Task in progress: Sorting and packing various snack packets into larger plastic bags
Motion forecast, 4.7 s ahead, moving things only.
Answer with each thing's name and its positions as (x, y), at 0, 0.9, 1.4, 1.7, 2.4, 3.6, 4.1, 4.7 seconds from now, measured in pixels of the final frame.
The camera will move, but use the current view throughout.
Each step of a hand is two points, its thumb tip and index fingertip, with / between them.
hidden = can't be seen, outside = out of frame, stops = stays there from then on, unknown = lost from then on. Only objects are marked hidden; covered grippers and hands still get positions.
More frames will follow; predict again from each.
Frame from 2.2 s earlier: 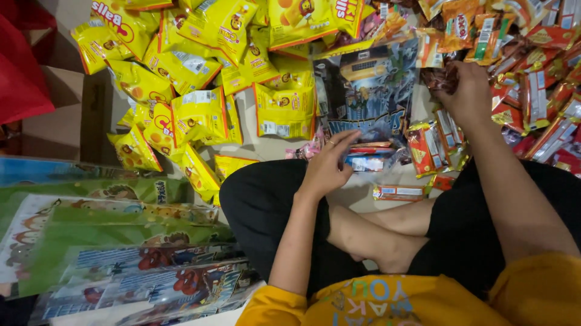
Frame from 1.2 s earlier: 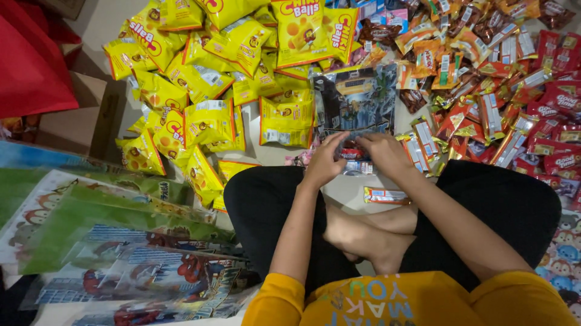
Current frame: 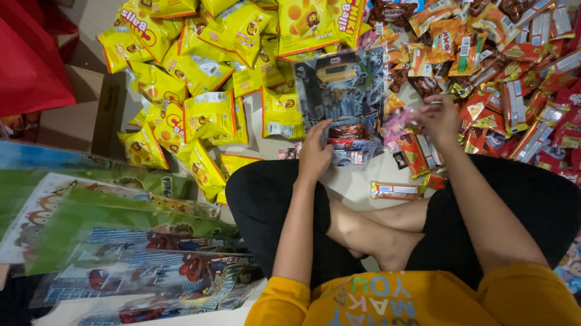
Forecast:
Spider-Man plastic bag: (343, 104) (342, 107) (339, 105) (339, 105) (338, 108) (336, 106) (339, 109) (352, 122)
small pink wrapped candies: (399, 123) (401, 147) (382, 141) (373, 140) (355, 138) hidden hidden hidden
yellow Chiki Balls packet: (283, 113) (283, 113) (283, 113) (283, 113) (283, 113) (270, 102) (211, 103) (320, 104)
left hand: (329, 149)/(333, 120) (331, 149)/(333, 122) (329, 149)/(331, 123) (328, 150)/(332, 123) (331, 148)/(332, 123) (286, 105)/(286, 98) (173, 123)/(193, 103) (311, 105)/(299, 99)
right hand: (412, 116)/(426, 102) (404, 159)/(405, 152) (386, 127)/(374, 119) (373, 141)/(362, 123) (361, 143)/(365, 130) (377, 140)/(366, 135) stops

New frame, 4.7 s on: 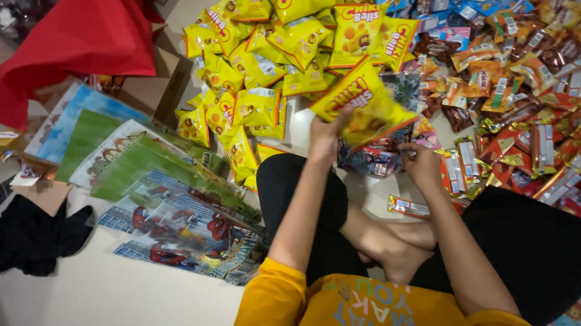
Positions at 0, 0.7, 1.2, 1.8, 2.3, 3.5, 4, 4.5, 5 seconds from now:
Spider-Man plastic bag: (386, 134) (377, 113) (372, 118) (411, 81) (390, 43) (209, 250) stops
yellow Chiki Balls packet: (363, 104) (378, 147) (375, 141) (393, 116) (368, 65) (213, 278) (222, 286) hidden hidden
left hand: (356, 103)/(344, 99) (376, 149)/(362, 130) (340, 144)/(341, 144) (330, 46)/(327, 50) unknown
right hand: (406, 158)/(399, 147) (400, 163)/(401, 151) (404, 162)/(404, 144) (533, 41)/outside (361, 173)/(360, 153) (353, 214)/(334, 197) (443, 174)/(432, 163) outside outside

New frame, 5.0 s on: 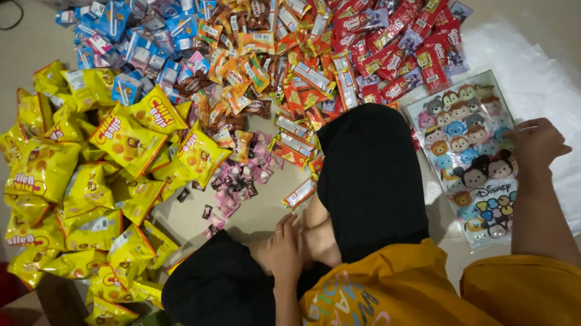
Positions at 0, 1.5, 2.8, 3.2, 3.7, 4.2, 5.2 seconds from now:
Disney Tsum Tsum plastic bag: (468, 158) (233, 176) (228, 163) (227, 163) (232, 160) (221, 167) (226, 148)
left hand: (301, 231)/(296, 216) (235, 208)/(226, 199) (237, 206)/(205, 192) (227, 196)/(231, 193) (243, 202)/(242, 198) (241, 213)/(237, 193) (228, 199)/(227, 181)
right hand: (500, 132)/(522, 128) (282, 158)/(265, 156) (286, 179)/(284, 166) (283, 183)/(281, 173) (284, 182)/(278, 172) (261, 184)/(263, 179) (161, 63)/(149, 48)

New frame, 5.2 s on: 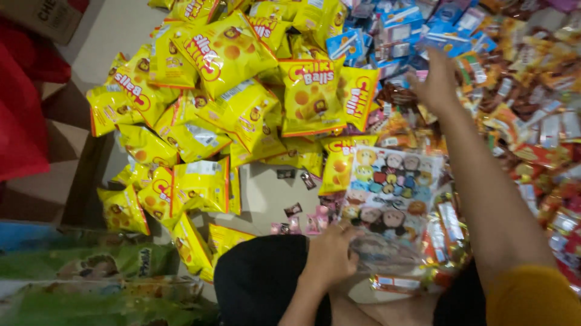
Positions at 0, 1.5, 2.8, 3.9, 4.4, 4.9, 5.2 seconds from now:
Disney Tsum Tsum plastic bag: (390, 204) (385, 217) (374, 213) (379, 214) (377, 209) (377, 213) (380, 220)
orange snack packet: hidden hidden (423, 139) (373, 230) (356, 234) (359, 233) (358, 239)
left hand: (351, 253)/(361, 231) (352, 273)/(357, 249) (345, 267)/(352, 238) (342, 266)/(351, 241) (339, 257)/(345, 231) (341, 263)/(350, 237) (338, 268)/(350, 239)
right hand: (408, 70)/(415, 47) (376, 275)/(378, 247) (428, 158)/(430, 140) (386, 249)/(393, 242) (367, 246)/(371, 242) (368, 243)/(369, 239) (373, 241)/(372, 239)

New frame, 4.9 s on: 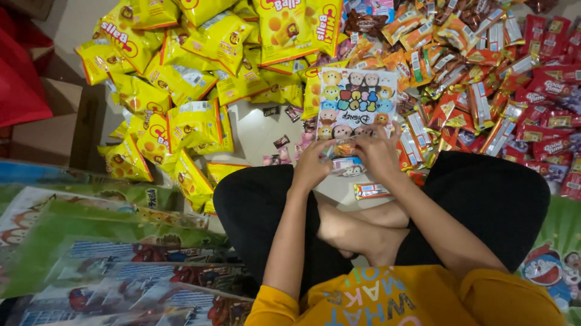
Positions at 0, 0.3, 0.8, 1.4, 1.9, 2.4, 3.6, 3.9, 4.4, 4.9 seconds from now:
Disney Tsum Tsum plastic bag: (356, 113) (359, 117) (358, 119) (358, 118) (356, 122) (357, 122) (367, 123) (370, 121) (369, 122) (359, 124)
red and gold wafer packet: hidden (451, 106) (447, 105) (437, 104) (401, 70) (358, 124) (347, 157) stops
red and purple cookie packet: hidden hidden hidden hidden hidden hidden (534, 135) (521, 137) (570, 103) (387, 110)
right hand: (353, 152)/(354, 146) (357, 145)/(356, 144) (438, 116)/(435, 116) (429, 117)/(445, 106) (398, 88)/(411, 75) (361, 141)/(367, 129) (525, 131)/(537, 123) (522, 141)/(535, 136) (568, 113)/outside (392, 121)/(401, 100)

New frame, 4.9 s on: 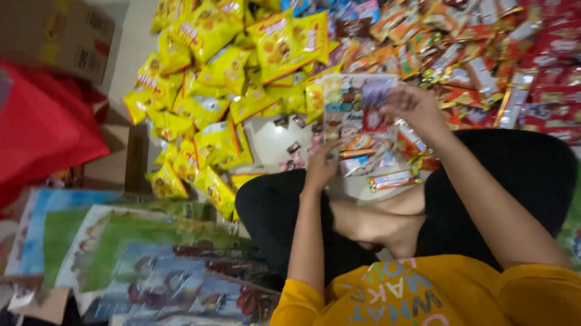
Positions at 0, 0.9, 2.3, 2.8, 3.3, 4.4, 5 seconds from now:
red and purple cookie packet: (377, 104) (347, 145) (360, 147) stops
small pink and brown wrapped candies: hidden hidden (290, 148) (298, 122) (321, 118) (342, 126) (295, 127)
left hand: (336, 160)/(344, 140) (333, 163)/(337, 142) (298, 155)/(292, 148) (290, 127)/(292, 123) (304, 119)/(314, 117) (340, 133)/(338, 129) (304, 122)/(293, 123)
right hand: (383, 113)/(389, 93) (354, 153)/(348, 155) (386, 158)/(375, 137) stops

